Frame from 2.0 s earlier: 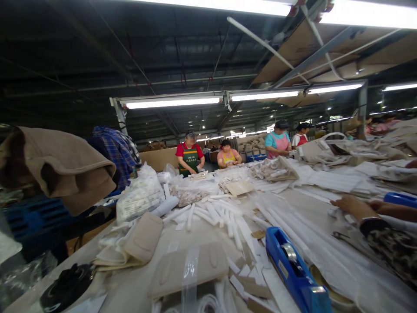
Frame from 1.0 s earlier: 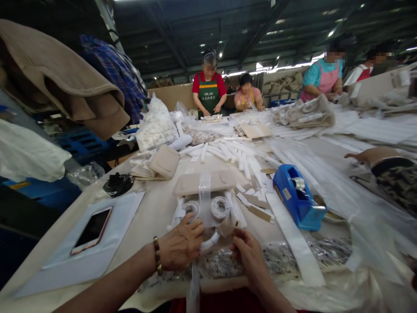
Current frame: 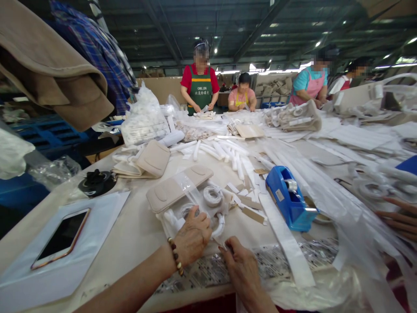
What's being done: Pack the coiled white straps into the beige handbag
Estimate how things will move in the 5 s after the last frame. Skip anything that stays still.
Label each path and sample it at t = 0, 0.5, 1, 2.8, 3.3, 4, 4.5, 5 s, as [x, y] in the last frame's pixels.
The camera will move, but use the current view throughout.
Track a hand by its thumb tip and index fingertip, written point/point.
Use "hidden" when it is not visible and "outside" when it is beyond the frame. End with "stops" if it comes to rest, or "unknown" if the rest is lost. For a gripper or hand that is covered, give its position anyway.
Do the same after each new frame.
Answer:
small brown cardboard strip: hidden hidden hidden [256, 214] [256, 214] [251, 213] [261, 217] [205, 258]
right hand: [225, 247]/[224, 251] [218, 248]/[215, 235] [223, 242]/[215, 239] [208, 231]/[208, 238] [261, 235]/[256, 233] [260, 217]/[257, 220] [259, 221]/[262, 230] [201, 267]/[203, 274]

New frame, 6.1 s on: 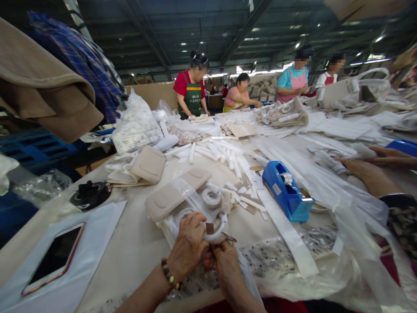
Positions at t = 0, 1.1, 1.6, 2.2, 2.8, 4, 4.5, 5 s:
left hand: [198, 240]/[207, 236] [201, 240]/[209, 240] [203, 237]/[207, 245] [206, 236]/[207, 247] [205, 237]/[207, 246] [208, 242]/[205, 254] [205, 240]/[203, 248] [207, 240]/[207, 242]
right hand: [208, 241]/[207, 241] [208, 244]/[208, 244] [206, 247]/[207, 249] [207, 245]/[205, 252] [206, 244]/[206, 254] [207, 244]/[206, 255] [207, 246]/[205, 253] [207, 244]/[207, 252]

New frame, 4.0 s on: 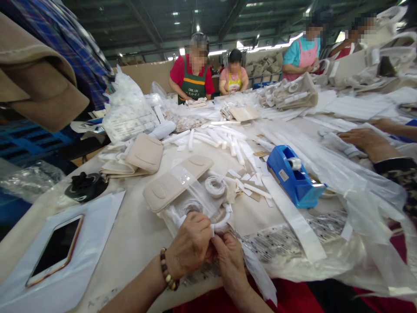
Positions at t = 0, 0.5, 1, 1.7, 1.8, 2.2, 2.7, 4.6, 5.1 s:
left hand: [212, 232]/[210, 243] [208, 229]/[206, 237] [211, 229]/[211, 231] [211, 230]/[211, 233] [211, 230]/[210, 234] [213, 233]/[212, 237] [212, 231]/[210, 235] [211, 223]/[213, 231] unknown
right hand: [210, 233]/[211, 244] [211, 235]/[209, 241] [211, 234]/[211, 241] [212, 233]/[211, 244] [212, 233]/[212, 244] [216, 238]/[214, 243] [211, 232]/[211, 245] [341, 179]/[331, 179] [315, 172]/[314, 181]

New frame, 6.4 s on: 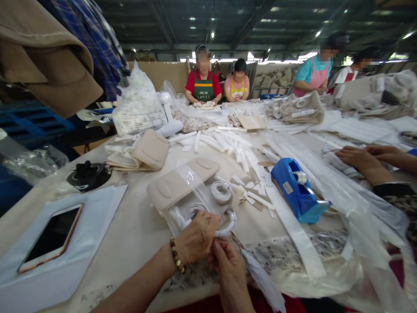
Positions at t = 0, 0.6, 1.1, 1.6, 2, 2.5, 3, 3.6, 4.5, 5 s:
left hand: [209, 237]/[219, 231] [210, 234]/[218, 231] [211, 235]/[220, 229] [212, 235]/[220, 230] [209, 235]/[217, 233] [210, 237]/[219, 232] [209, 238]/[219, 232] [207, 240]/[217, 235] [213, 241]/[221, 235] [205, 247]/[216, 240]
right hand: [216, 240]/[211, 245] [215, 235]/[213, 247] [214, 231]/[211, 244] [213, 236]/[212, 244] [214, 241]/[217, 244] [216, 239]/[217, 241] [217, 241]/[217, 240] [215, 242]/[215, 242] [211, 253]/[214, 237] unknown

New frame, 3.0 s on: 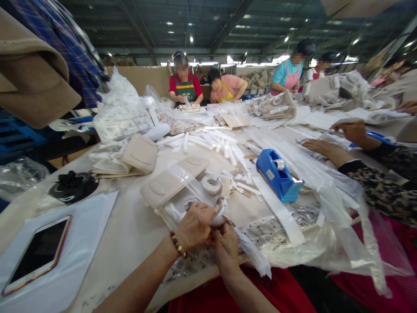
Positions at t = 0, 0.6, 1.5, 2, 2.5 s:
beige handbag with wrapped straps: [182, 195] [184, 195] [186, 196] [187, 196] [193, 204]
left hand: [205, 226]/[213, 220] [203, 228]/[212, 223] [209, 229]/[215, 222] [202, 234]/[212, 227] [160, 209]/[156, 199]
right hand: [212, 229]/[212, 228] [211, 230]/[210, 230] [208, 239]/[209, 225] unknown

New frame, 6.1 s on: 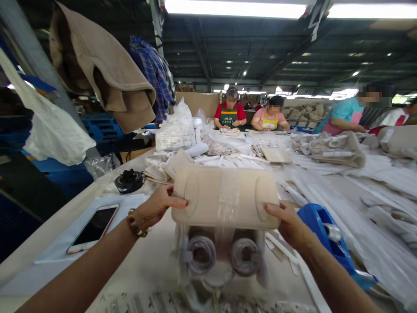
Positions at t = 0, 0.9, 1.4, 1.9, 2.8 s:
beige handbag with wrapped straps: [225, 217] [214, 252] [217, 254] [235, 227] [220, 248]
left hand: [189, 208]/[190, 194] [160, 278]/[173, 258] [171, 263]/[179, 235] [188, 190]/[189, 182] [195, 208]/[192, 213]
right hand: [264, 210]/[258, 203] [263, 297]/[264, 261] [269, 268]/[264, 237] [285, 193]/[273, 194] [269, 239]/[268, 228]

